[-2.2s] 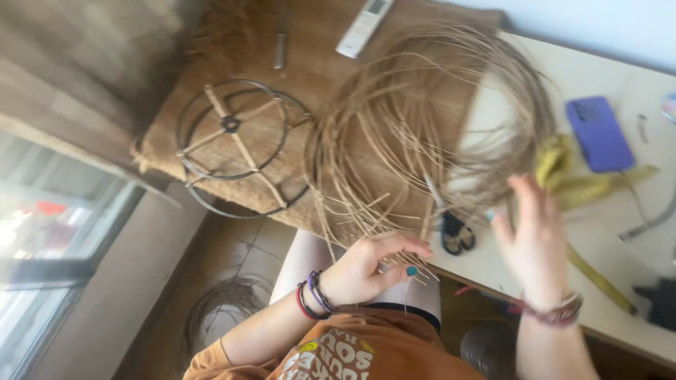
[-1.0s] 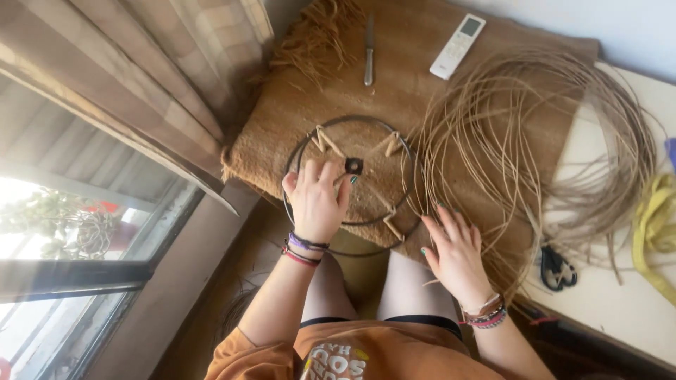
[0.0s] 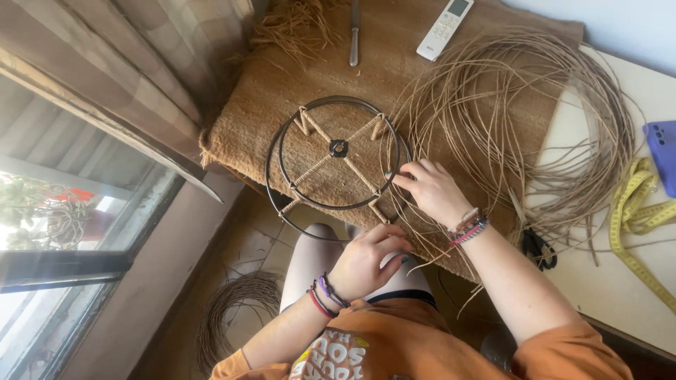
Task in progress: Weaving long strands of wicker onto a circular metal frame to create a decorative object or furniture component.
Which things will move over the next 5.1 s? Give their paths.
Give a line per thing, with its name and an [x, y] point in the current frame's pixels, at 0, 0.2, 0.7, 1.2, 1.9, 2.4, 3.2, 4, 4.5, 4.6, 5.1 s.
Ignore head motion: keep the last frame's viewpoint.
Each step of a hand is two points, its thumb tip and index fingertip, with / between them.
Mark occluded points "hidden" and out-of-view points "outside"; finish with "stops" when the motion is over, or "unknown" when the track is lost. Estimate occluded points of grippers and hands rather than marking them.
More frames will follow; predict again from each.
long wicker strand: hidden hidden hidden hidden [404, 201] [415, 169] [416, 222] [378, 242] [398, 258] [405, 260] [367, 267]
left hand: [404, 256]/[409, 250] [402, 255]/[407, 248] [400, 273]/[402, 270] [400, 271]/[402, 268] [389, 229]/[400, 228] [397, 184]/[409, 186] [409, 240]/[416, 246] [379, 245]/[383, 266] [343, 274]/[384, 271] [346, 266]/[371, 257] [344, 223]/[373, 223]
right hand: [407, 185]/[395, 178] [400, 182]/[396, 183] [397, 185]/[393, 188] [396, 192]/[391, 196] [426, 199]/[415, 198] [523, 228]/[499, 240] [474, 195]/[443, 186] [391, 204]/[363, 198] [399, 205]/[384, 218] [396, 207]/[379, 220] [364, 257]/[363, 270]

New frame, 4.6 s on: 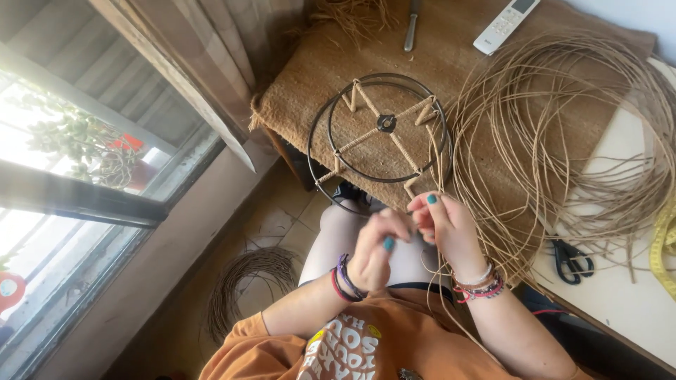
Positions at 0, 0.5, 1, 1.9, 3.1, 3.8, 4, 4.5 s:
long wicker strand: [437, 248] [402, 247] [415, 223] [448, 249] [382, 212] [399, 238] [396, 235] [398, 247]
left hand: [386, 240]/[412, 235] [388, 199]/[416, 203] [381, 174]/[390, 193] [445, 265]/[453, 239] [370, 216]/[374, 231] [305, 191]/[307, 186] [312, 180]/[328, 185] [360, 201]/[347, 167]
right hand: [435, 194]/[415, 205] [398, 238]/[394, 252] [428, 228]/[414, 234] [450, 250]/[455, 263] [417, 196]/[404, 200] [400, 221]/[393, 230] [395, 221]/[387, 229] [394, 226]/[387, 237]

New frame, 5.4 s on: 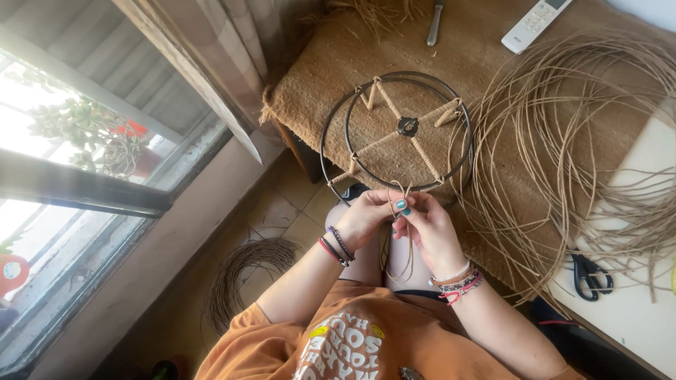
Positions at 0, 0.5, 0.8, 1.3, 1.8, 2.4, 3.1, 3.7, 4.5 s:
long wicker strand: [406, 237] [413, 218] [398, 241] [385, 206] [386, 199] [347, 231] [344, 232] [342, 245] [348, 240]
left hand: [406, 202]/[410, 202] [404, 194]/[400, 196] [403, 188]/[401, 193] [395, 184]/[392, 189] [385, 187]/[389, 191] [346, 205]/[359, 203] [346, 214]/[359, 212] [363, 190]/[372, 197] [356, 185]/[368, 189]
right hand: [405, 206]/[409, 198] [408, 214]/[401, 195] [399, 231]/[401, 233] [419, 278]/[397, 271] [399, 245]/[401, 241] [380, 158]/[386, 158] [360, 175]/[385, 177] [378, 174]/[375, 162] [364, 177]/[372, 156]

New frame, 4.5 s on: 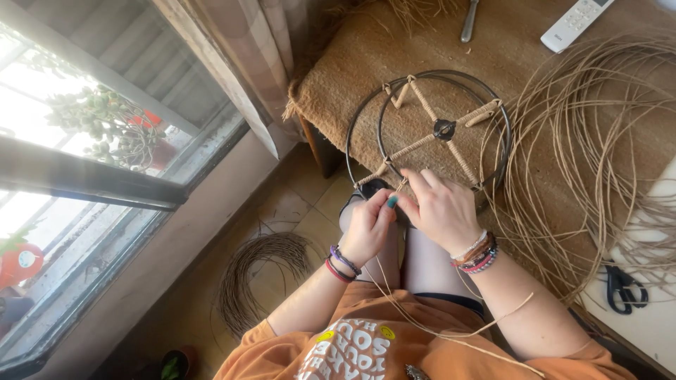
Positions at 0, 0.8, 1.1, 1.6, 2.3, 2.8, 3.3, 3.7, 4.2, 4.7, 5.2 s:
long wicker strand: [378, 259] [380, 252] [362, 253] [347, 248] [359, 237] [352, 201] [352, 177] [342, 186] stops
long wicker strand: hidden hidden hidden hidden hidden hidden hidden [532, 328] [567, 287] [511, 333] [507, 238]
left hand: [389, 201]/[400, 206] [385, 202]/[395, 184] [379, 202]/[394, 182] [383, 186]/[376, 190] [381, 172]/[367, 180] [379, 175]/[357, 183] [391, 193]/[394, 195] [517, 254]/[534, 247] [480, 218]/[496, 235] [484, 261]/[487, 275] [515, 218]/[544, 204]
right hand: [396, 193]/[405, 171] [395, 186]/[407, 182] [395, 188]/[405, 182] [411, 190]/[401, 185] [415, 196]/[387, 171] [417, 195]/[391, 171] [522, 234]/[524, 211] [565, 245]/[563, 245] outside [558, 250]/[552, 248] [520, 257]/[516, 266]

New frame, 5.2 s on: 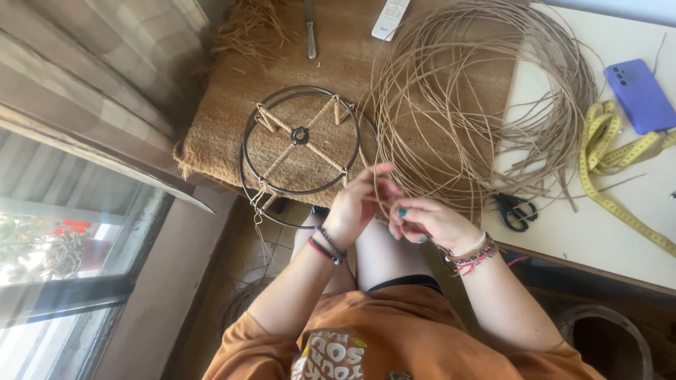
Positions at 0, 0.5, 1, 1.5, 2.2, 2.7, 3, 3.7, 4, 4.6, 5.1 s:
long wicker strand: [380, 201] [419, 267] [334, 181] [363, 271] [360, 233] [363, 254] [354, 258] [331, 224] [298, 252] [329, 240] [318, 247]
left hand: [375, 182]/[393, 160] [362, 259]/[362, 262] [336, 190]/[352, 204] [340, 236]/[342, 210] [355, 257]/[361, 238] [315, 230]/[324, 235] [347, 250]/[361, 235] [198, 231]/[224, 233] [334, 242]/[350, 248] [300, 230]/[325, 239] [270, 226]/[303, 232]
right hand: [400, 211]/[399, 220] [454, 130]/[449, 130] [395, 219]/[393, 233] [365, 210]/[359, 223] [358, 216]/[349, 223] [371, 226]/[366, 236] [365, 218]/[355, 232] [400, 227]/[400, 232] [365, 227]/[348, 233] [351, 220]/[347, 232] [356, 212]/[353, 228]

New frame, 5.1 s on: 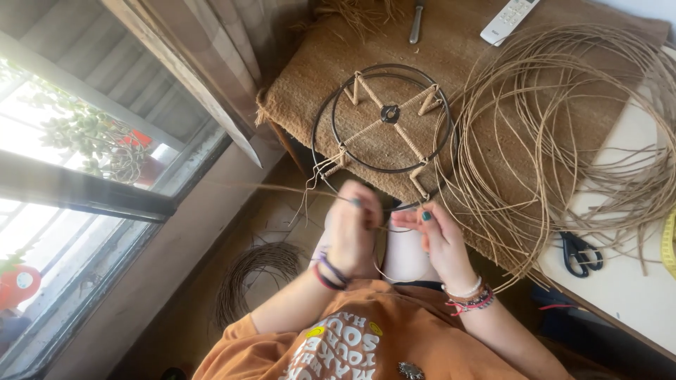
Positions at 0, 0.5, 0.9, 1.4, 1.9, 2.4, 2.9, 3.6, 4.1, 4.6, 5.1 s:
long wicker strand: [387, 230] [386, 223] [402, 222] [406, 230] [400, 222] [408, 242] [408, 243] [420, 233] [402, 237] [383, 200] [388, 201]
left hand: [357, 194]/[383, 210] [327, 193]/[357, 199] [393, 202]/[405, 168] [400, 201]/[427, 194] [347, 176]/[360, 187] [366, 232]/[377, 196] [364, 243]/[372, 238] [415, 237]/[409, 235] [393, 238]/[390, 239] [376, 206]/[384, 215] [391, 185]/[401, 186]
right hand: [429, 209]/[421, 224] [426, 212]/[419, 225] [412, 221]/[406, 220] [406, 231]/[397, 233] [444, 242]/[433, 242] [443, 245]/[437, 250] [447, 243]/[453, 253] [434, 236]/[438, 249] [424, 235]/[433, 251] [442, 192]/[426, 203] [394, 214]/[384, 213]

